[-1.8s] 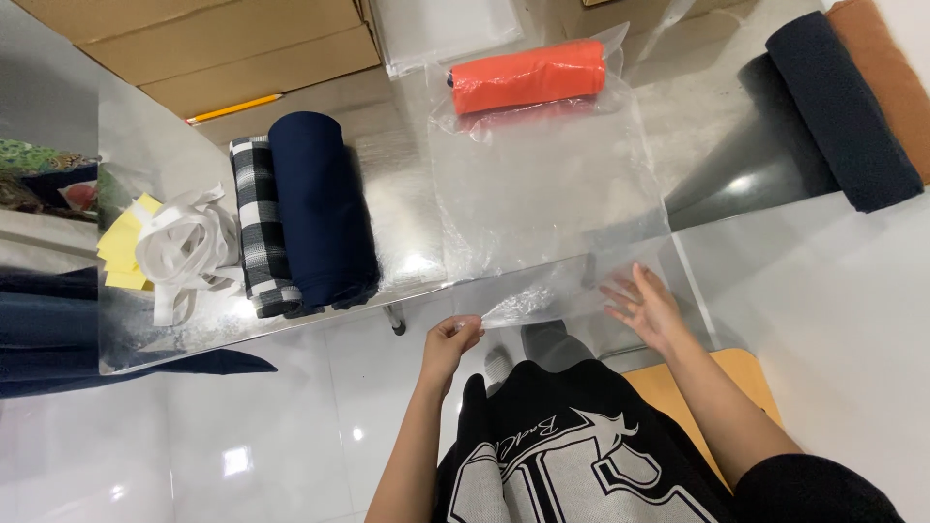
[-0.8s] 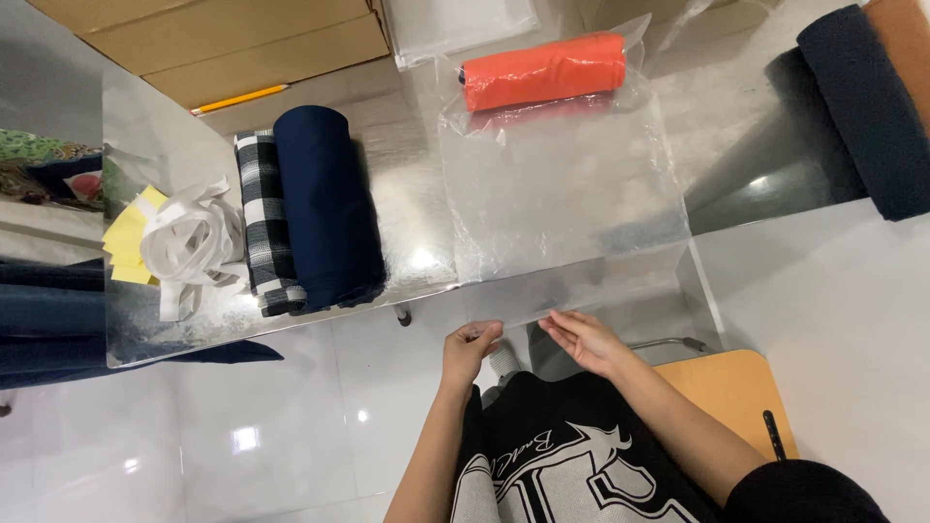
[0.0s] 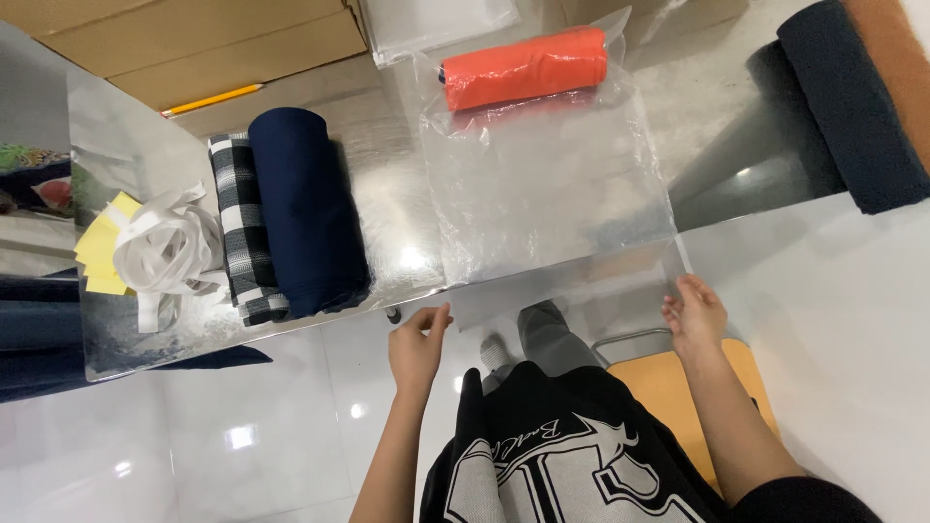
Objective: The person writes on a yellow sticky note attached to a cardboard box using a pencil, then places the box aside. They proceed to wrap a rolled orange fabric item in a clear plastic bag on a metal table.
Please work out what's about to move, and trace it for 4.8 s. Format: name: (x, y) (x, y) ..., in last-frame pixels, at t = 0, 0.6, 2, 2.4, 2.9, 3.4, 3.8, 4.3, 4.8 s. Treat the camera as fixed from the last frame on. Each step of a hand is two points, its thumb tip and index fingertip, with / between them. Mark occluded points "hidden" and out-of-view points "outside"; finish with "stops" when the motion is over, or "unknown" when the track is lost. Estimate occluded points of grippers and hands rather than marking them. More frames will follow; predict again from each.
orange fabric roll in clear plastic bag: (525, 73) (523, 75) (520, 7) (523, 88) (525, 97) (536, 113) (535, 120) stops
left hand: (449, 306)/(451, 315) (433, 213)/(431, 215) (387, 33)/(393, 44) (435, 218)/(438, 246) (437, 211)/(436, 221) (436, 224)/(432, 233) (436, 215)/(431, 233) (470, 185)/(453, 158) (535, 161)/(524, 118)
right hand: (677, 278)/(684, 278) (650, 172)/(655, 168) (696, 12)/(689, 10) (666, 154)/(652, 169) (662, 150)/(657, 158) (672, 163)/(685, 171) (672, 188)/(679, 203) (647, 154)/(657, 141) (529, 147)/(531, 99)

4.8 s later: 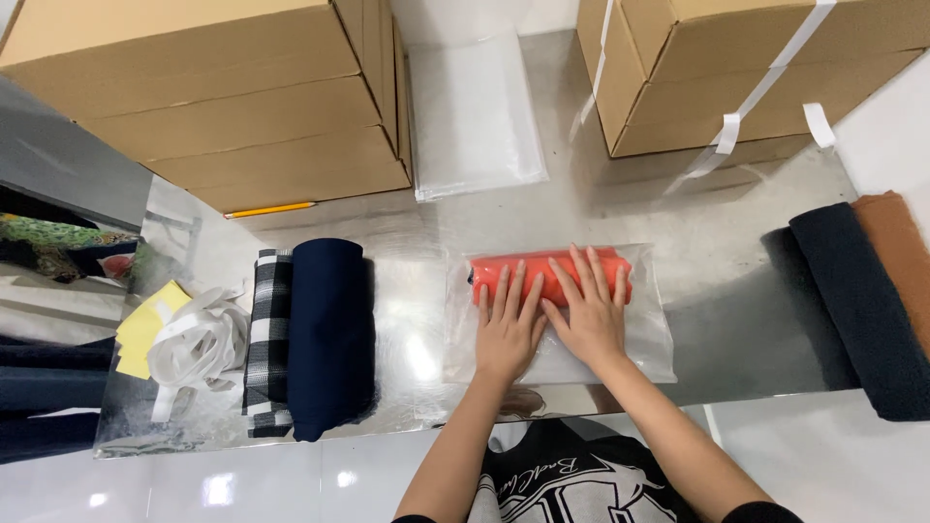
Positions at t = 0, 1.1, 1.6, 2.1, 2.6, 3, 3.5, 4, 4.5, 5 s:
orange fabric roll in clear plastic bag: (551, 279) (549, 281) (549, 279) (547, 278) (550, 274) (556, 253) (571, 254) (573, 271) (576, 285) (576, 300)
left hand: (548, 314)/(542, 276) (495, 303)/(438, 275) (455, 319)/(435, 295) (455, 320)/(445, 321) (455, 312)/(456, 314) (454, 277)/(454, 279) (476, 287)/(470, 293) (471, 299)/(470, 306) (467, 308)/(464, 316) (464, 320)/(456, 324)
right hand: (543, 301)/(549, 262) (597, 308)/(650, 256) (655, 319)/(689, 292) (654, 318)/(662, 319) (655, 307)/(651, 313) (677, 264)/(663, 268) (690, 276)/(687, 283) (683, 288)/(678, 296) (692, 306)/(674, 302) (702, 304)/(716, 318)

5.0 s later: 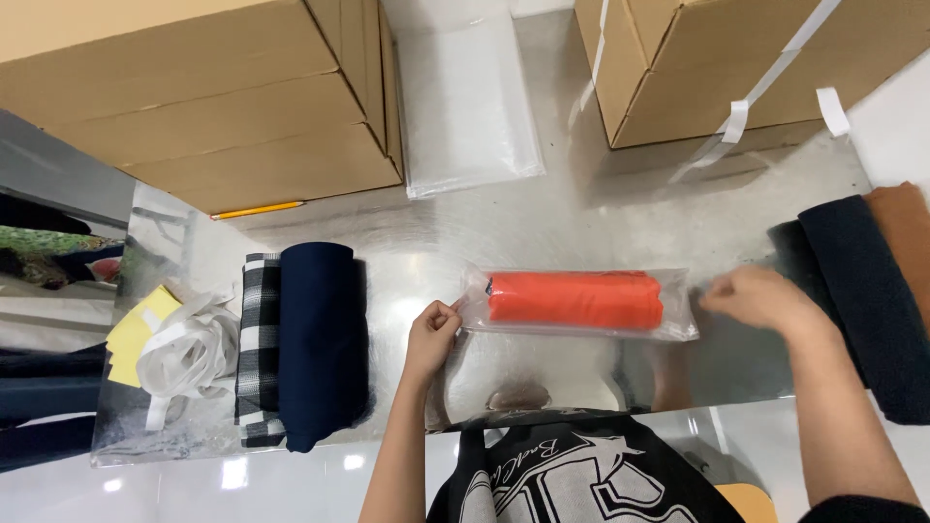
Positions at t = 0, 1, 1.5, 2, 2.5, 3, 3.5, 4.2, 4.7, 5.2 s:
orange fabric roll in clear plastic bag: (574, 301) (566, 304) (657, 289) (793, 287) stops
empty clear plastic bag: (466, 106) (466, 106) (466, 106) (466, 106) (466, 106) (461, 109) (518, 260) (569, 275) (564, 274) (592, 273)
left hand: (458, 323)/(450, 328) (457, 321)/(455, 323) (501, 293)/(501, 285) (544, 283)/(523, 253) (483, 287)/(451, 249) (481, 287)/(448, 245) (433, 286)/(424, 249) (472, 332)/(466, 305) (484, 336)/(470, 313) (522, 300)/(518, 267)
right hand: (705, 304)/(719, 318) (563, 322)/(560, 267) (666, 312)/(689, 271) (749, 280)/(782, 248) (534, 192)/(547, 173) (529, 157)/(533, 163) (635, 282)/(626, 297) (673, 268)/(698, 244) (679, 322)/(680, 314) (713, 220)/(704, 219)

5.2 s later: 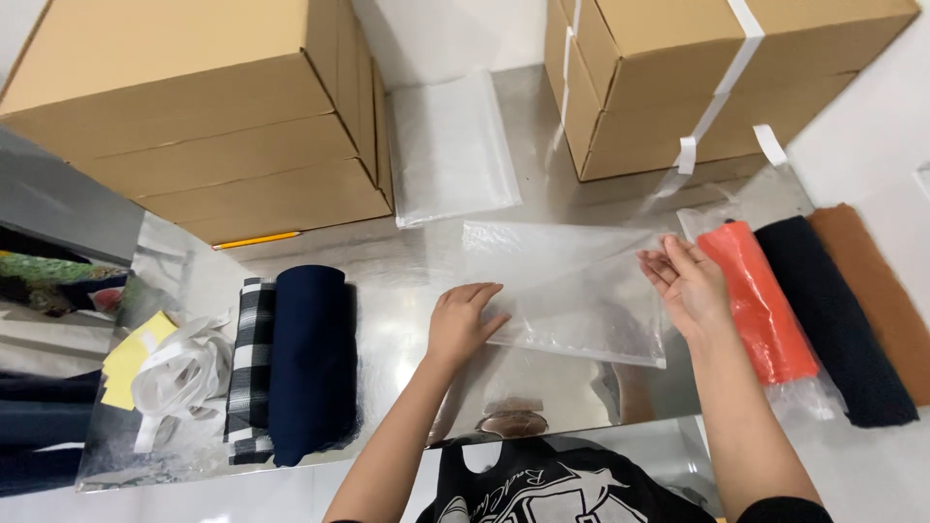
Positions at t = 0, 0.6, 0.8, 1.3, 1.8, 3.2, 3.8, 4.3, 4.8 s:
empty clear plastic bag: (567, 291) (523, 243) (522, 242) (508, 260) (504, 299) (505, 336) (506, 340) (503, 335) (499, 310)
left hand: (504, 318)/(500, 287) (426, 173)/(426, 172) (414, 162)/(418, 161) (464, 302)/(450, 264) (489, 398)/(485, 365) (436, 421)/(433, 389) (535, 447)/(509, 386) (500, 390)/(507, 354) (491, 384)/(499, 354)
right hand: (671, 239)/(663, 238) (560, 293)/(565, 267) (559, 297)/(563, 270) (554, 304)/(556, 278) (624, 379)/(625, 365) (473, 472)/(477, 420) (552, 384)/(542, 353) (511, 322)/(511, 299) (456, 281)/(459, 221)

